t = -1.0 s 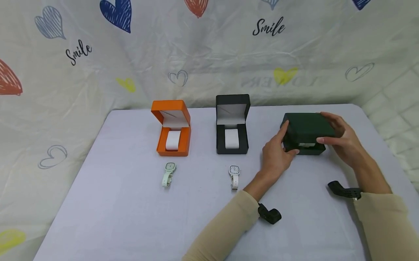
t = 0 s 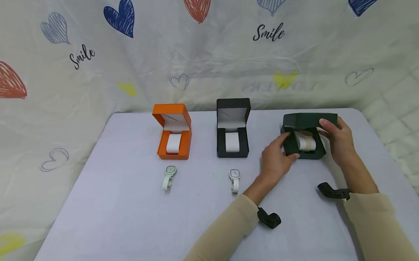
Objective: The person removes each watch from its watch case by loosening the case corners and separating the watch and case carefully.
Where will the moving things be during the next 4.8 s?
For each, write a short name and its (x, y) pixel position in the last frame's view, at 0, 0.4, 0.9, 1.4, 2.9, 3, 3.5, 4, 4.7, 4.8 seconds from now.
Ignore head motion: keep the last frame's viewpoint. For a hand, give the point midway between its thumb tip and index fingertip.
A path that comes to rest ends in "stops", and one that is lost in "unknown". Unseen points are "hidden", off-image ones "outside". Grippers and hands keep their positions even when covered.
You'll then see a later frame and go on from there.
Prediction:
right hand: (327, 120) (328, 116) (329, 111) (326, 106) (330, 116) (329, 118) (319, 128) (309, 135) (309, 139) (310, 140)

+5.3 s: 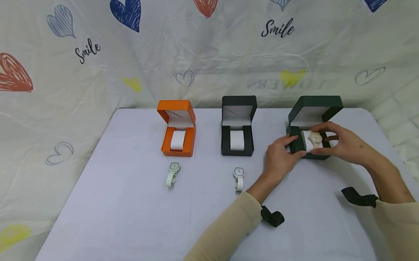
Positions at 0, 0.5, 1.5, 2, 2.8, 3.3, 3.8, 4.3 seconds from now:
beige wristwatch: (316, 139) (320, 140) (326, 136) (327, 141) (327, 144) (325, 147) stops
white watch cushion: (312, 141) (315, 140) (320, 135) (321, 139) (320, 144) (319, 147) stops
left hand: (307, 144) (308, 144) (307, 143) (310, 138) (320, 135) (323, 140) (320, 141) (319, 142)
right hand: (318, 141) (321, 141) (328, 135) (331, 140) (332, 146) (329, 150) (327, 151) (325, 151)

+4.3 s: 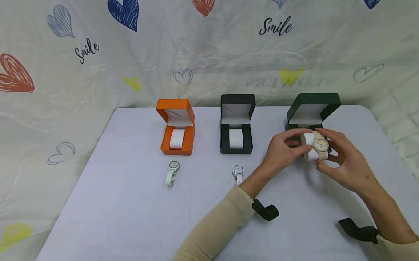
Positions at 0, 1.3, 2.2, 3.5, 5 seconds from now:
beige wristwatch: (321, 146) (321, 147) (321, 148) (321, 149) (327, 151)
white watch cushion: (314, 146) (315, 148) (314, 148) (313, 151) (314, 155)
left hand: (317, 139) (321, 143) (319, 143) (319, 146) (321, 150)
right hand: (323, 149) (325, 151) (324, 153) (327, 154) (331, 155)

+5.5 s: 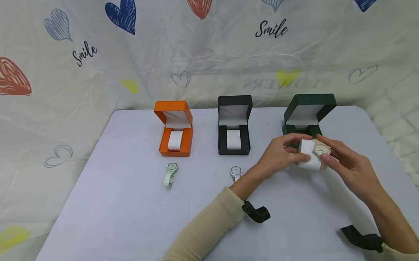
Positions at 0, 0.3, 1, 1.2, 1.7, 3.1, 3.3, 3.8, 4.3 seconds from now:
beige wristwatch: (322, 151) (323, 148) (326, 146) (326, 146) (323, 152) (323, 154) (323, 156) (321, 161) (319, 169)
white watch cushion: (310, 154) (311, 153) (312, 153) (311, 152) (304, 153) (310, 160) (310, 161) (309, 164) (308, 170)
left hand: (318, 148) (318, 147) (319, 147) (318, 146) (317, 145) (330, 154) (328, 155) (326, 160) (323, 167)
right hand: (327, 149) (328, 148) (332, 145) (331, 144) (332, 144) (334, 150) (333, 151) (330, 156) (327, 164)

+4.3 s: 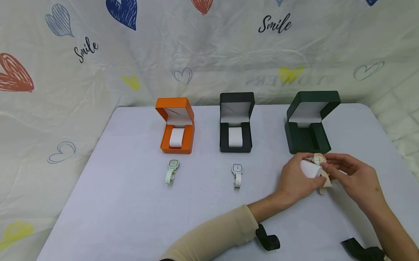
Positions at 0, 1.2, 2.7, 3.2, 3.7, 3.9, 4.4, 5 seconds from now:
beige wristwatch: (321, 167) (320, 176) stops
white watch cushion: (310, 169) (311, 173) (306, 161) (313, 155) (317, 152) (318, 150) (320, 144) (318, 139)
left hand: (326, 166) (322, 175) (313, 147) (319, 142) (323, 141) (323, 139) (321, 142) (320, 139)
right hand: (330, 162) (324, 167) (332, 160) (335, 154) (333, 156) (335, 154) (336, 147) (334, 141)

